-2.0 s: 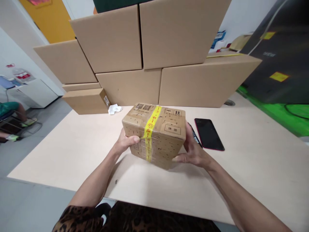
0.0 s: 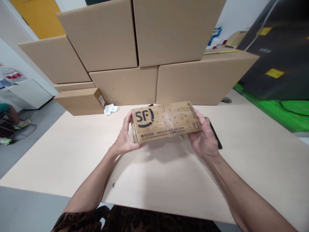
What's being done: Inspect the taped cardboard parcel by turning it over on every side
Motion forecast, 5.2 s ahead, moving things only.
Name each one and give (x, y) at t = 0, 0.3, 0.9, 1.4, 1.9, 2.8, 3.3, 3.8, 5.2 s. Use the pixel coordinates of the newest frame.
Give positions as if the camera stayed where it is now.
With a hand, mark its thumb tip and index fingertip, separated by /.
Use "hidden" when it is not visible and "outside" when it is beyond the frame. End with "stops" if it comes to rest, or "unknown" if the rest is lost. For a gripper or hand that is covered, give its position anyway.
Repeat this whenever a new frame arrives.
cardboard parcel with yellow tape: (166, 122) (165, 124) (167, 124) (155, 124) (167, 121) (160, 123) (158, 123) (160, 116) (168, 127)
left hand: (146, 146)/(134, 109) (141, 145)/(139, 114) (146, 134)/(139, 113) (125, 116)/(132, 115) (141, 132)/(138, 115) (128, 118)/(137, 116) (137, 121)/(135, 118) (147, 139)/(130, 110) (154, 150)/(138, 117)
right hand: (203, 119)/(189, 108) (197, 116)/(184, 111) (198, 120)/(192, 110) (197, 127)/(187, 115) (208, 117)/(196, 111) (194, 122)/(188, 116) (187, 121)/(182, 118) (191, 118)/(182, 117) (172, 146)/(189, 118)

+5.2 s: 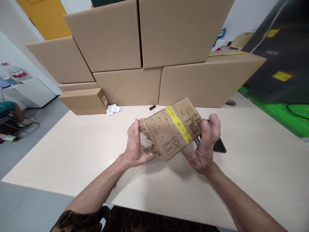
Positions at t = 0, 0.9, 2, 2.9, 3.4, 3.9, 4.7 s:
cardboard parcel with yellow tape: (170, 129) (174, 141) (159, 128) (165, 128) (164, 126) (172, 128) (154, 129)
left hand: (156, 151)/(141, 118) (158, 154)/(169, 157) (133, 130)/(136, 116) (143, 132)/(141, 112) (138, 127)/(143, 117) (149, 142)/(146, 116) (139, 129)/(136, 129)
right hand: (175, 149)/(193, 121) (190, 122)/(182, 124) (171, 149)/(178, 120) unknown

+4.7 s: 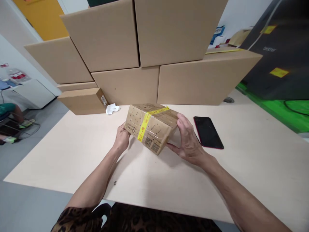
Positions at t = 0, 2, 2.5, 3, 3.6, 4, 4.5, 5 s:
cardboard parcel with yellow tape: (153, 127) (177, 131) (176, 148) (161, 122) (166, 128) (161, 123) (163, 122) (161, 121)
left hand: (138, 128)/(135, 127) (149, 130)/(152, 128) (144, 138)/(151, 131) (146, 140)/(134, 112) (149, 150)/(131, 114) (146, 144)/(130, 112) (146, 143)/(132, 111) (144, 139)/(133, 110)
right hand: (166, 141)/(178, 121) (200, 124)/(182, 121) unknown

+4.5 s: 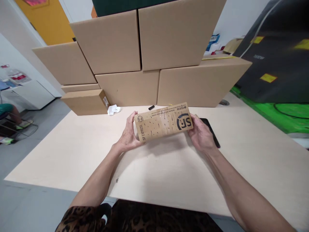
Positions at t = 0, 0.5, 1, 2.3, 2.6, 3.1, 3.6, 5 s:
black marker pen: hidden (193, 136) (193, 128) (194, 139) (176, 132) (196, 157) (175, 159) (175, 159)
smartphone with red edges: (211, 132) (211, 132) (211, 132) (211, 132) (211, 132) (211, 132) (211, 132) (197, 134)
right hand: (193, 117)/(186, 114) (202, 127)/(195, 123) (198, 136)/(191, 138) (178, 130)/(176, 131) (165, 125)/(164, 131) (193, 152)/(183, 148) (194, 147)/(186, 139) (199, 136)/(209, 123)

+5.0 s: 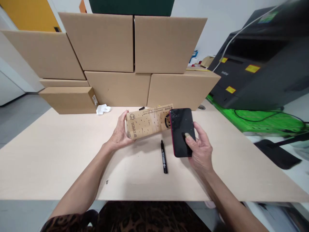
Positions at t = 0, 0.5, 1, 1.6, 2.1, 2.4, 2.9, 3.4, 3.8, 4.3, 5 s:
cardboard parcel with yellow tape: (151, 121) (151, 121) (151, 122) (151, 121) (152, 121) (152, 121) (152, 121) (144, 115) (148, 120) (150, 109) (149, 117)
smartphone with red edges: (182, 132) (157, 131) (153, 128) (177, 122) (192, 129) (192, 130) (190, 129) (193, 128) stops
left hand: (135, 138)/(126, 110) (136, 138)/(127, 111) (136, 138)/(127, 111) (135, 139)/(127, 111) (135, 138)/(127, 111) (135, 138)/(126, 111) (135, 138)/(126, 111) (130, 125)/(122, 110) (122, 117)/(122, 112) (114, 120)/(118, 106) (124, 125)/(120, 108)
right hand: (184, 134)/(191, 123) (161, 134)/(165, 123) (157, 129)/(160, 119) (179, 123)/(185, 117) (190, 125)/(197, 127) (190, 127)/(197, 127) (187, 132)/(196, 127) (170, 128)/(172, 116) (172, 120)/(164, 115) (186, 127)/(178, 114) (178, 128)/(176, 114)

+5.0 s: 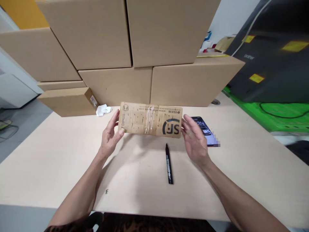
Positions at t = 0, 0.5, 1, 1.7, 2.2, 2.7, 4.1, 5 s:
cardboard parcel with yellow tape: (150, 120) (150, 120) (150, 114) (145, 114) (145, 115) (165, 122) (157, 116) (157, 114)
black marker pen: (169, 164) (169, 164) (169, 164) (168, 163) (206, 168) (206, 168) (214, 151) hidden
left hand: (122, 130)/(118, 110) (131, 131)/(127, 112) (120, 133)/(116, 110) (136, 134)/(130, 117) (132, 133)/(122, 113) (140, 147)/(133, 117) (138, 141)/(130, 114) (142, 144)/(135, 116)
right hand: (186, 132)/(183, 115) (176, 133)/(173, 115) (173, 131)/(167, 120) (156, 163)/(145, 151) (177, 127)/(173, 121) unknown

